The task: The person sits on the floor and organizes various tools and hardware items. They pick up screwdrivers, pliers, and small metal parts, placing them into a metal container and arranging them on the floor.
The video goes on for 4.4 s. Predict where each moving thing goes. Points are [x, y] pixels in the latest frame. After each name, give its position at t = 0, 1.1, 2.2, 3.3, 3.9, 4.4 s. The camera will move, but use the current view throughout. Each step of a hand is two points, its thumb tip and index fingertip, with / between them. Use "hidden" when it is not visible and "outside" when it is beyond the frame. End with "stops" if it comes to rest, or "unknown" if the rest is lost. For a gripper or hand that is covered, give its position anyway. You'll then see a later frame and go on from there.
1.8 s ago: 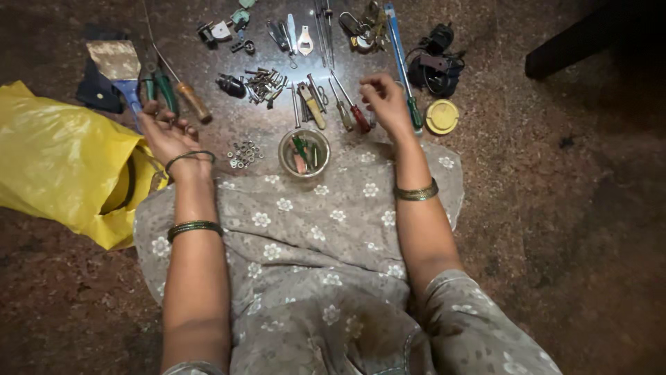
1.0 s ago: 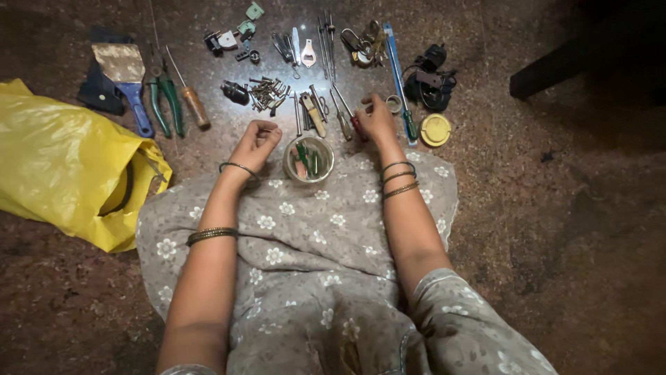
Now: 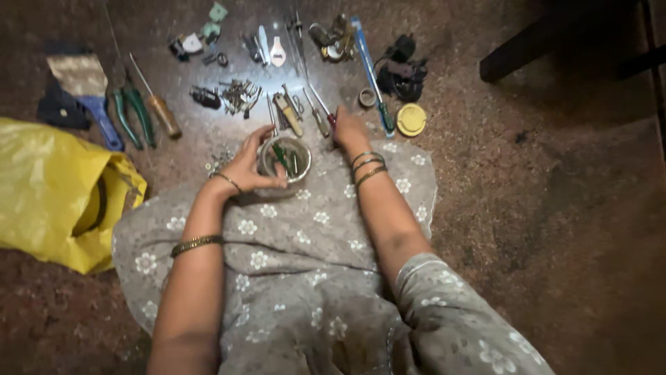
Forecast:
red-handled screwdriver: [327, 112] [332, 118] [296, 165] [296, 176] stops
flat metal wrench: hidden [353, 108] [353, 108] [342, 110] [321, 96] [258, 125]
left hand: [284, 188]/[271, 126] [284, 191]/[283, 133] [285, 191]/[279, 135] [283, 193]/[278, 135] [272, 146]/[275, 129] [260, 135]/[264, 132]
right hand: [333, 119]/[341, 113] [359, 113]/[355, 93] [290, 157]/[292, 146] [341, 126]/[353, 120] [318, 121]/[312, 116] [275, 162]/[272, 150]

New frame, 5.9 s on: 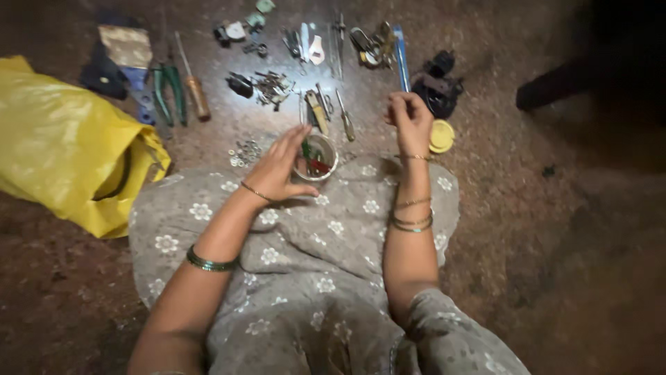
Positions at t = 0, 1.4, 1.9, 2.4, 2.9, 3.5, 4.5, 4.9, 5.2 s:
clear round jar: [314, 158] [318, 170] [321, 170] [393, 128] [391, 110] [383, 109] [381, 105] stops
left hand: [317, 194]/[307, 125] [317, 202]/[319, 142] [318, 200]/[320, 140] [318, 191]/[315, 159] [320, 189]/[313, 185] [326, 192]/[319, 191] [326, 192]/[314, 191] [324, 162]/[315, 159] [314, 130]/[308, 122]
right hand: [390, 101]/[387, 101] [324, 170]/[325, 156] [331, 152]/[332, 141] [425, 120]/[423, 117] [383, 117]/[425, 86] [444, 81]/[453, 71] [400, 78]/[408, 61] [305, 69]/[314, 52] [317, 44]/[336, 28]

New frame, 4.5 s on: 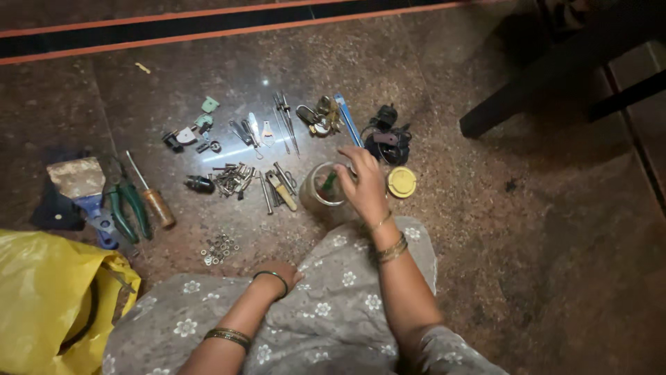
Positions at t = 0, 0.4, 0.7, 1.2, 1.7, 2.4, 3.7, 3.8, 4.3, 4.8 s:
thin metal rod tool: [282, 121] [282, 121] [282, 121] [268, 121] [269, 123] [358, 167] [331, 184] [327, 185] [322, 185] [322, 179]
left hand: [302, 275]/[290, 275] [290, 249]/[282, 246] [271, 225]/[264, 217] [271, 230]/[261, 225] [270, 230]/[264, 223] [271, 231]/[267, 224] [275, 234]/[272, 228] stops
right hand: [333, 170]/[336, 153] [247, 174]/[252, 156] [257, 139]/[271, 122] [273, 141]/[274, 134] [274, 136]/[275, 124] [357, 165]/[360, 157] [339, 183]/[336, 176] [336, 187]/[333, 180] [333, 190]/[320, 178] [336, 190]/[324, 175]

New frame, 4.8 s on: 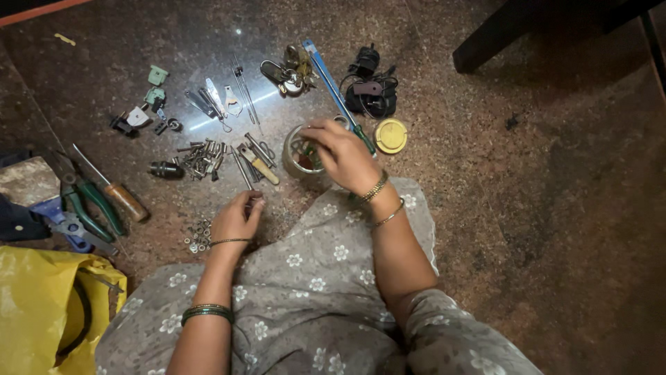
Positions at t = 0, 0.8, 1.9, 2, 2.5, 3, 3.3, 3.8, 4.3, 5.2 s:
clear round jar: [305, 151] [305, 151] [307, 151] [306, 154] [303, 159] [204, 211] [203, 220] [212, 199] stops
thin metal rod tool: [245, 94] [245, 94] [245, 94] [245, 94] [245, 94] [245, 94] [245, 94] [245, 94] [249, 96] [274, 112]
left hand: [262, 203]/[258, 196] [264, 204]/[259, 195] [265, 204]/[260, 197] [265, 203]/[260, 196] [197, 181]/[199, 174] [116, 193]/[121, 183] [149, 182]/[158, 177] [187, 188]/[191, 176] [149, 177]/[165, 169] [159, 171]/[163, 168]
right hand: [319, 149]/[303, 133] [329, 145]/[315, 136] [311, 181]/[307, 165] [312, 180]/[307, 168] [309, 175]/[308, 165] [223, 238]/[205, 232] [222, 235]/[207, 222] [253, 131]/[246, 116] [261, 127]/[259, 123] [269, 125]/[268, 115]

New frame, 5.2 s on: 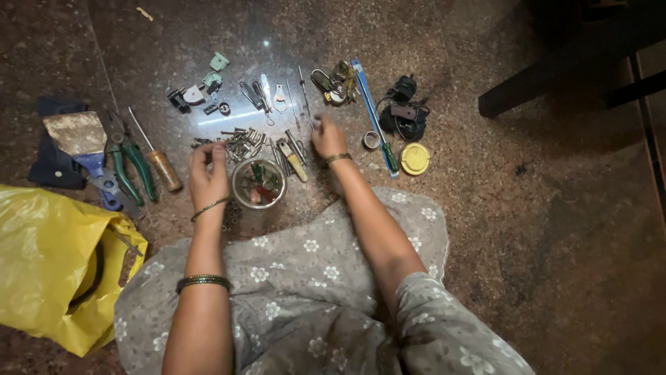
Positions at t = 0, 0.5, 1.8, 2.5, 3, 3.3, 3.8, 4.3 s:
thin metal rod tool: [317, 119] [319, 143] [264, 166] hidden hidden hidden hidden hidden
thin metal rod with dark collar: [305, 92] [305, 92] [305, 92] [305, 92] [305, 92] [305, 92] [305, 92] [329, 127]
left hand: [219, 148]/[219, 147] [219, 147]/[219, 146] [221, 151]/[222, 149] [227, 152]/[229, 151] [232, 154]/[236, 156] [232, 152]/[236, 156] stops
right hand: [313, 130]/[315, 120] [310, 154]/[311, 145] [272, 177]/[259, 162] [249, 199]/[247, 184] [247, 202]/[246, 181] [254, 196]/[252, 189] [306, 138]/[309, 118] [326, 141]/[329, 132]

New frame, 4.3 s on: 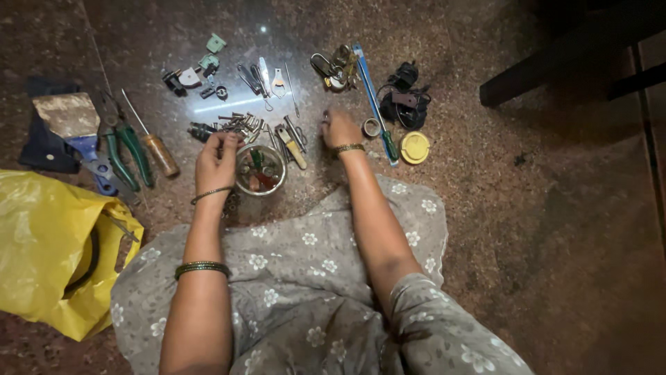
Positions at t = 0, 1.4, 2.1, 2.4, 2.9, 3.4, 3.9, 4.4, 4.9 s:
thin metal rod with dark collar: [327, 112] [260, 165] hidden hidden hidden hidden hidden hidden hidden
thin metal needle file: [292, 91] [292, 91] [292, 91] [292, 91] [307, 101] [312, 114] [296, 152] [269, 170] hidden
right hand: [323, 128]/[327, 119] [273, 173]/[266, 158] [312, 128]/[310, 124] [302, 130]/[299, 125] [314, 130]/[316, 123] [327, 121]/[333, 116] [315, 150]/[314, 146] [273, 171]/[271, 159] [270, 171]/[270, 145]

